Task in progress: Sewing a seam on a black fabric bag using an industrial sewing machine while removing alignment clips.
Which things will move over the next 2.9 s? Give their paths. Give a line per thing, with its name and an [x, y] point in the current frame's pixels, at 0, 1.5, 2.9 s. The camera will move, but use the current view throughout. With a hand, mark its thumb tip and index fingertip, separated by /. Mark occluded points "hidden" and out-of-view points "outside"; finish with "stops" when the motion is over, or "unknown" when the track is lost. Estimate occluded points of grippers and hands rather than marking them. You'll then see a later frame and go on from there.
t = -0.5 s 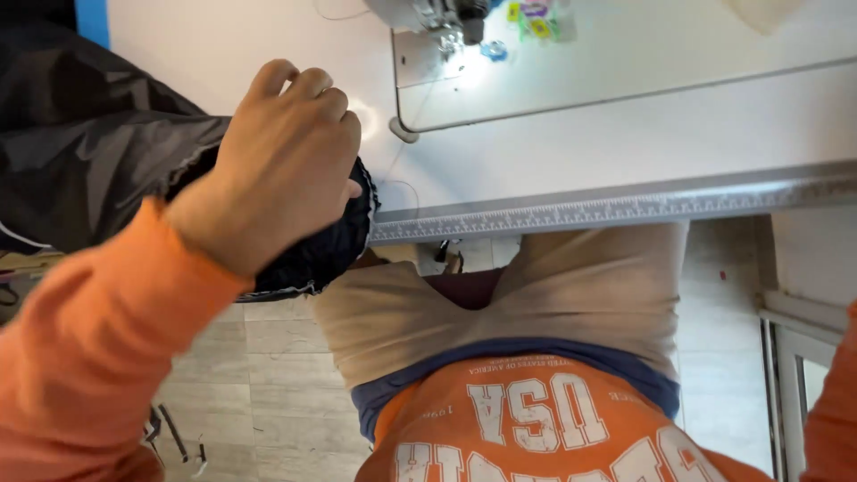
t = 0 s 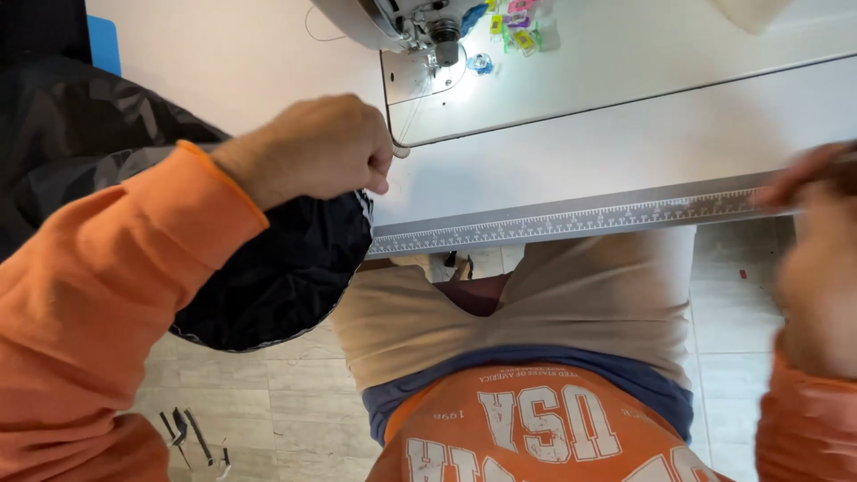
black thread snips: hidden [451, 145] [661, 92]
left hand: [385, 191]/[374, 188] [350, 95]/[298, 90] [258, 282]/[265, 307]

